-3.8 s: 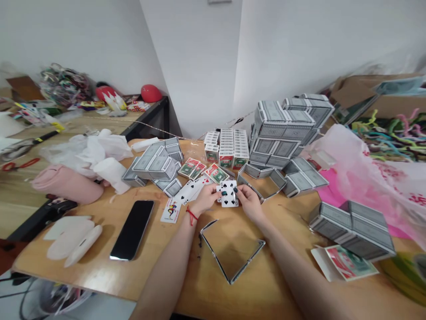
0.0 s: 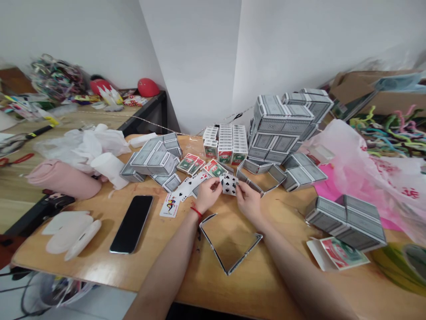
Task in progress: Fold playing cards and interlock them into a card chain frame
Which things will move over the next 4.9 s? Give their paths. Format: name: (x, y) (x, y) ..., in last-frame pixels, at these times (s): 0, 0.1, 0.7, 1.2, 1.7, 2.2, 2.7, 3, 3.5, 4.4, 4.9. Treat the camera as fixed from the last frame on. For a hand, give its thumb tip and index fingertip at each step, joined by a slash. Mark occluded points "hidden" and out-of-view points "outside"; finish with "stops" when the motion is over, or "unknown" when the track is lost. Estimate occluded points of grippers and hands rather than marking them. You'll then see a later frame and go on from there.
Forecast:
left hand: (221, 186)/(223, 185) (220, 185)/(223, 185) (220, 184)/(222, 180) (219, 184)/(220, 182) (219, 184)/(220, 182) (218, 183)/(220, 181) (219, 183)/(219, 184) (219, 183)/(219, 184) (218, 183)/(220, 176) (220, 185)/(223, 180) (220, 185)/(222, 182)
right hand: (237, 188)/(232, 185) (235, 190)/(230, 188) (237, 188)/(232, 186) (235, 190)/(231, 191) (234, 190)/(231, 190) (233, 191)/(229, 188) (231, 195)/(223, 187) (229, 196)/(222, 187) (233, 193)/(228, 190) (236, 189)/(233, 190) (230, 195)/(226, 190)

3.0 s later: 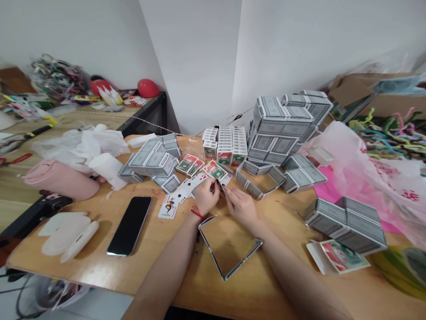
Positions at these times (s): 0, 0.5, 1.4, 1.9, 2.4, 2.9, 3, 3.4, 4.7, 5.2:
right hand: (228, 197)/(221, 188) (232, 194)/(228, 191) (235, 190)/(233, 191) (229, 197)/(225, 191) (237, 191)/(235, 196) (235, 193)/(232, 197) (233, 195)/(230, 196) (232, 194)/(228, 194) (236, 194)/(231, 189) (235, 193)/(234, 197)

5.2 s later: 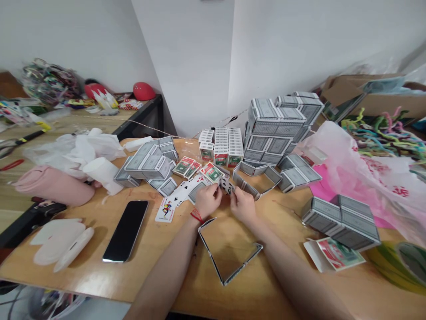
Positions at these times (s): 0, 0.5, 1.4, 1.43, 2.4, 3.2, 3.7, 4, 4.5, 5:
left hand: (218, 190)/(219, 192) (216, 189)/(217, 187) (219, 187)/(221, 184) (219, 187)/(221, 184) (220, 188)/(221, 187) (220, 189)/(219, 189) (220, 189)/(220, 186) (218, 187)/(217, 179) (216, 186)/(215, 182) (220, 185)/(224, 185)
right hand: (233, 195)/(232, 198) (227, 196)/(228, 202) (232, 191)/(230, 195) (232, 191)/(230, 195) (232, 192)/(232, 195) (232, 193)/(229, 195) (232, 193)/(226, 190) (233, 193)/(228, 191) (230, 196)/(221, 186) (232, 186)/(229, 189)

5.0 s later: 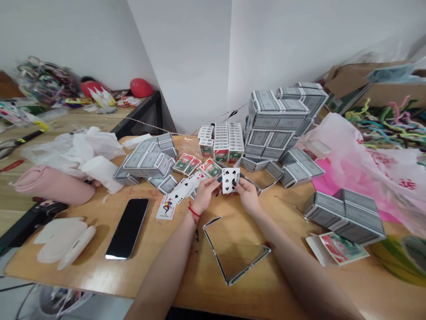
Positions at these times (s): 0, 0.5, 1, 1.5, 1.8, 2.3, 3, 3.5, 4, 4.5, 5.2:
left hand: (221, 181)/(225, 181) (224, 182)/(223, 188) (220, 182)/(219, 185) (220, 180)/(219, 189) (220, 180)/(219, 192) (221, 181)/(222, 180) (219, 181)/(218, 175) stops
right hand: (233, 182)/(230, 185) (231, 184)/(229, 189) (226, 188)/(226, 194) (224, 190)/(226, 197) (226, 187)/(225, 192) (231, 182)/(230, 185) (232, 182)/(231, 177) (233, 181)/(230, 182) stops

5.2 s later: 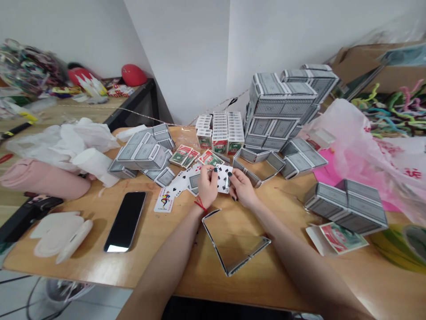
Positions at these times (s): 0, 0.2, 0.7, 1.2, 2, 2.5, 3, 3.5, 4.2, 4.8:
left hand: (216, 172)/(214, 169) (215, 172)/(214, 170) (215, 173)/(214, 171) (217, 174)/(217, 164) (226, 185)/(222, 163) (224, 185)/(219, 163) stops

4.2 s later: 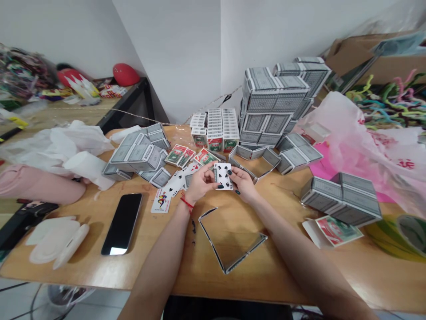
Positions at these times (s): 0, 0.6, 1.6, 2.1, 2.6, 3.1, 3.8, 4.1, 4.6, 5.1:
pair of overlapped spade playing cards: (224, 176) (223, 177) (221, 178) (220, 179) (221, 179) (222, 180) (223, 182) (224, 181) (223, 182) (220, 184)
left hand: (221, 186)/(216, 163) (222, 187)/(217, 163) (221, 174)/(220, 175) (214, 173)/(218, 167) (213, 174)/(217, 169) (213, 175)/(218, 170) (215, 176)/(221, 173) (214, 175)/(221, 173) (215, 176)/(220, 175) (217, 174)/(220, 178)
right hand: (227, 172)/(223, 170) (228, 172)/(223, 171) (225, 173)/(223, 172) (224, 174)/(223, 172) (226, 175)/(224, 172) (226, 175)/(225, 173) (230, 175)/(226, 173) (231, 176)/(228, 174) stops

